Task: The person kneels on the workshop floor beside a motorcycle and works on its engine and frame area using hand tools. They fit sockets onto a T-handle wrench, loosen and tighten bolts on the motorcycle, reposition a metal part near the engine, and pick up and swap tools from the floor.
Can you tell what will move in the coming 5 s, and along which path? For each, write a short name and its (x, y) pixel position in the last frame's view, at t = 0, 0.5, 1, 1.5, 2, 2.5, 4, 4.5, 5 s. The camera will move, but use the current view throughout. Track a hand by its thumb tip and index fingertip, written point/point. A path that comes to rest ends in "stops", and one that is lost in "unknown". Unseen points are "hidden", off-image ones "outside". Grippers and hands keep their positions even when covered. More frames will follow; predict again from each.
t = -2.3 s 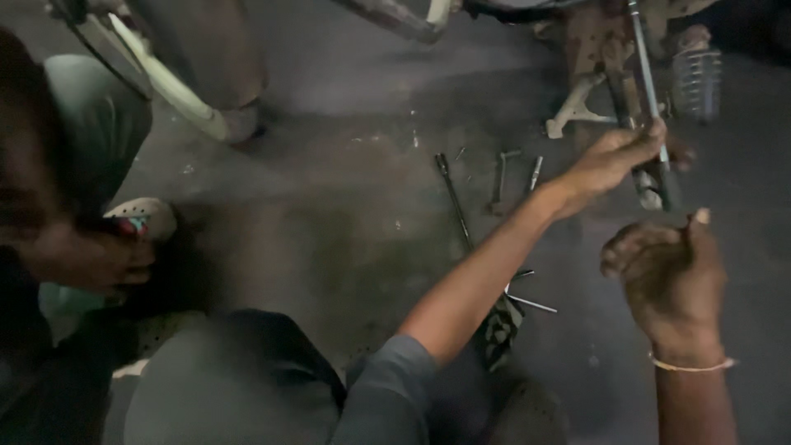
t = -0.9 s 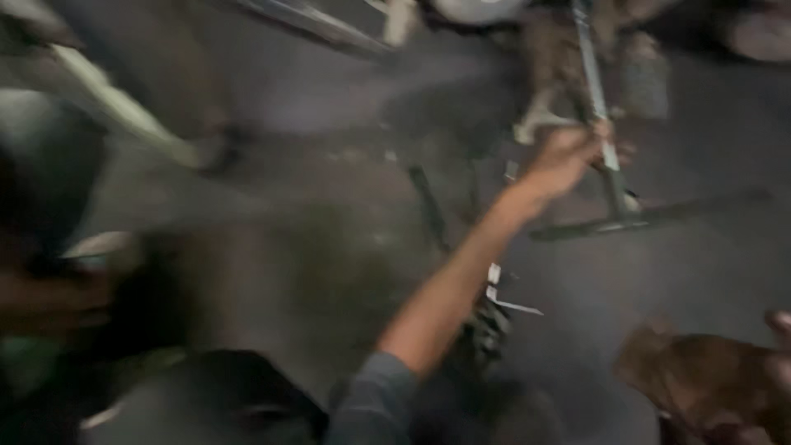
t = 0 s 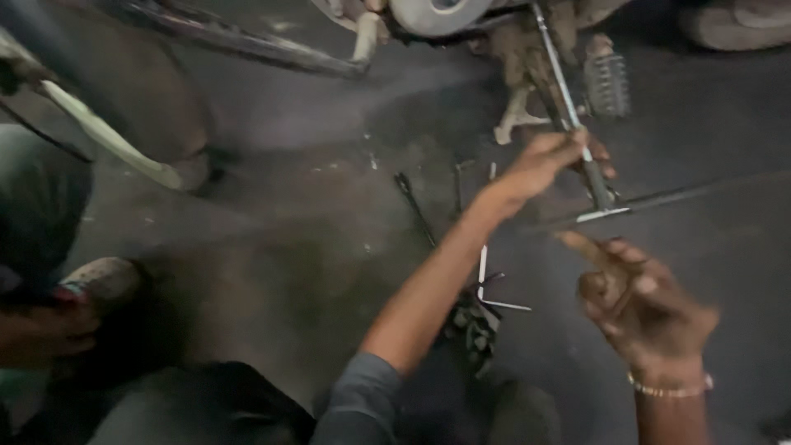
T-handle socket wrench with silver shaft and dark crossbar: (580, 138) (568, 136) (579, 143) (594, 139) (584, 143) (568, 147) outside (741, 107) (764, 95)
left hand: (592, 125)/(614, 151) (566, 111)/(585, 139) (582, 127)/(599, 157) (597, 119)/(613, 151) (587, 128)/(595, 154) (559, 130)/(568, 139) outside outside outside
right hand: (601, 260)/(626, 233) (587, 235)/(634, 223) (607, 235)/(594, 223) (591, 267)/(610, 247) (619, 176)/(629, 161) (589, 180)/(585, 158) outside (790, 209)/(780, 196) outside

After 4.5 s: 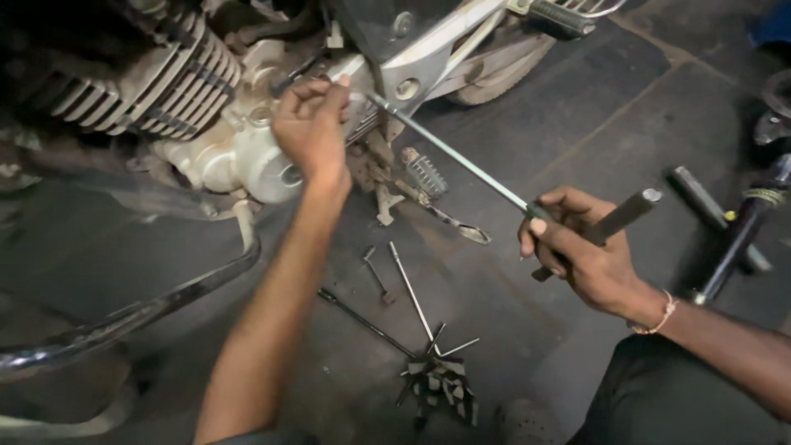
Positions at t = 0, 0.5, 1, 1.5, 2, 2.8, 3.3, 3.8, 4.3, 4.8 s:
T-handle socket wrench with silver shaft and dark crossbar: (488, 180) (494, 171) (492, 168) (494, 168) (498, 171) (500, 165) (495, 165) (450, 163) (445, 167) (434, 164)
left hand: (342, 84)/(328, 87) (348, 84)/(330, 71) (345, 74)/(348, 57) (353, 75)/(356, 59) (335, 85)/(355, 60) (354, 102)/(356, 72) (350, 107)/(361, 76) (340, 102)/(336, 80) (350, 114)/(347, 96) (349, 114)/(343, 95)
right hand: (540, 222)/(533, 216) (556, 221)/(550, 211) (559, 219)/(556, 208) (562, 216)/(561, 201) (563, 211)/(566, 205) (562, 202)/(572, 177) (560, 201)/(565, 190) (500, 202)/(501, 201) (491, 205)/(494, 197) (475, 199)/(477, 191)

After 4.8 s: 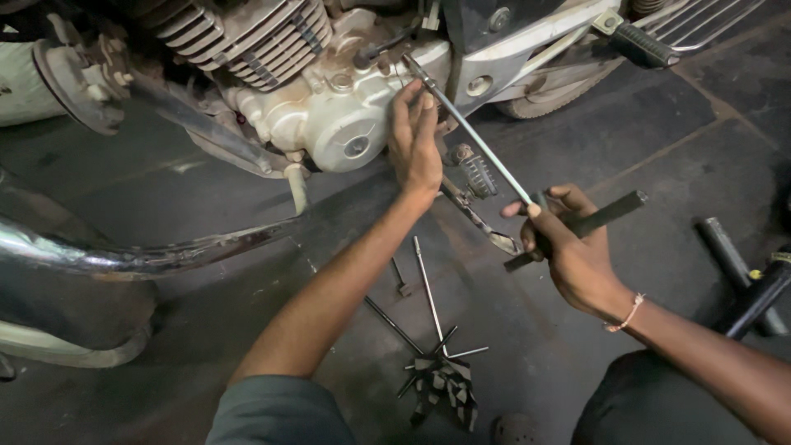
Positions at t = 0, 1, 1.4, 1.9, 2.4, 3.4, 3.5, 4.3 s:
T-handle socket wrench with silver shaft and dark crossbar: (498, 166) (495, 168) (494, 167) (495, 169) (493, 164) (490, 160) (491, 164) (476, 168)
left hand: (424, 100)/(418, 81) (485, 113)/(528, 126) (469, 111)/(513, 117) (471, 113)/(510, 120) (470, 105)/(500, 110) (467, 87)/(479, 100) (464, 87)/(476, 99) (447, 91)/(459, 103)
right hand: (534, 207)/(538, 200) (545, 184)/(515, 193) (570, 171)/(501, 230) (511, 329)/(481, 305) (561, 234)/(556, 232) (556, 305)/(540, 279) (584, 262)/(576, 217) (533, 350)/(526, 323)

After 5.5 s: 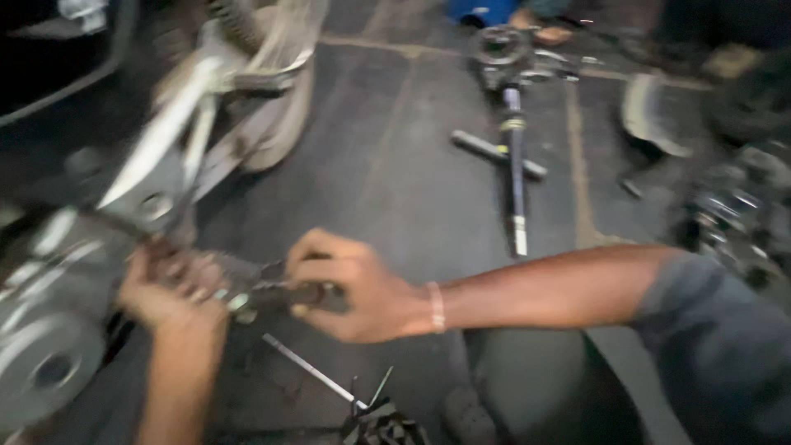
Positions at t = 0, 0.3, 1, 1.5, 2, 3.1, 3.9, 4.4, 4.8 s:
T-handle socket wrench with silver shaft and dark crossbar: (192, 272) (184, 265) (193, 271) (185, 266) (191, 266) hidden hidden (213, 243) (214, 242)
left hand: (137, 252)/(161, 251) (131, 239)/(159, 239) (126, 233)/(151, 233) (133, 233)/(159, 234) (112, 234)/(136, 243) unknown
right hand: (301, 321)/(297, 305) (429, 344)/(395, 294) (291, 325)/(262, 301) (285, 295)/(260, 268) (331, 326)/(270, 318) unknown

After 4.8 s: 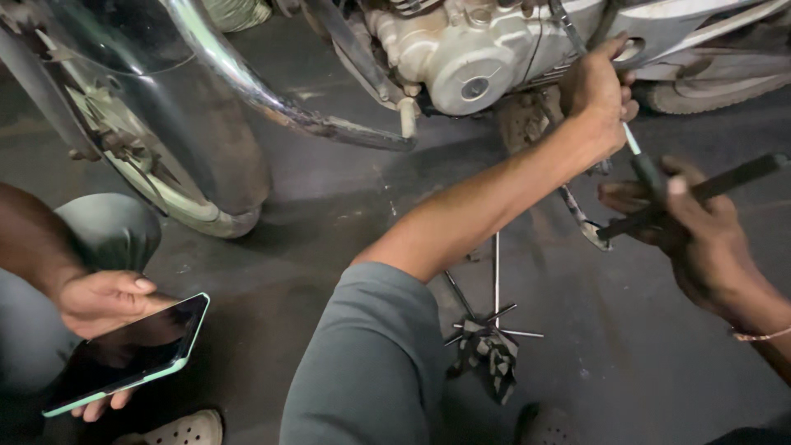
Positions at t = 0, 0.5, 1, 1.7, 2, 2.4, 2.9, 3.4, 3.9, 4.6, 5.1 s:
left hand: (622, 40)/(623, 54) (618, 41)/(622, 53) (620, 39)/(623, 54) (621, 42)/(622, 54) (620, 37)/(625, 49) (617, 37)/(622, 49) (618, 40)/(622, 53) (617, 39)/(624, 49) (616, 35)/(623, 53) (663, 283)/(721, 162) (721, 249)/(754, 167)
right hand: (671, 186)/(669, 158) (706, 178)/(666, 155) (648, 221)/(643, 177) (611, 217)/(676, 161) (647, 217)/(649, 171) (643, 211)/(637, 163) (648, 216)/(643, 190) (634, 208)/(646, 185) (630, 195)/(655, 157) (644, 223)/(683, 168) (672, 201)/(691, 185)

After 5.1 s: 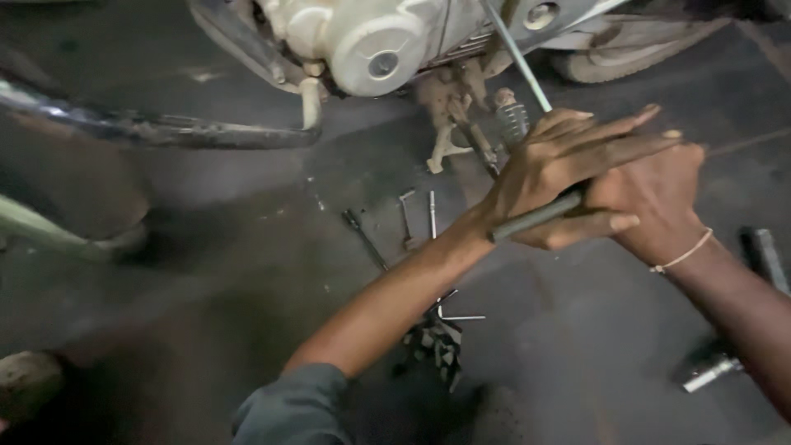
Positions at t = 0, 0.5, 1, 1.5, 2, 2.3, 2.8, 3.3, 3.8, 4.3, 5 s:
T-handle socket wrench with silver shaft and dark crossbar: (548, 111) (549, 109) (539, 101) (537, 106) (537, 111) (535, 112) (535, 107) (536, 101) (535, 111) (531, 106) (513, 163)
left hand: (629, 224)/(654, 139) (630, 211)/(660, 135) (615, 212)/(642, 126) (610, 192)/(644, 143) (616, 196)/(647, 145) (615, 198)/(651, 144) (621, 191)/(656, 131) (618, 184)/(647, 137) (617, 186)/(647, 146) (623, 186)/(644, 152) (571, 228)/(586, 192)
right hand: (584, 173)/(600, 156) (574, 176)/(601, 151) (586, 185)/(596, 163) (552, 182)/(578, 171) (552, 187)/(579, 179) (547, 191)/(579, 180) (547, 186)/(584, 183) (551, 178)/(578, 164) (540, 185)/(571, 176) (548, 189)/(583, 185) (545, 225)/(563, 218)

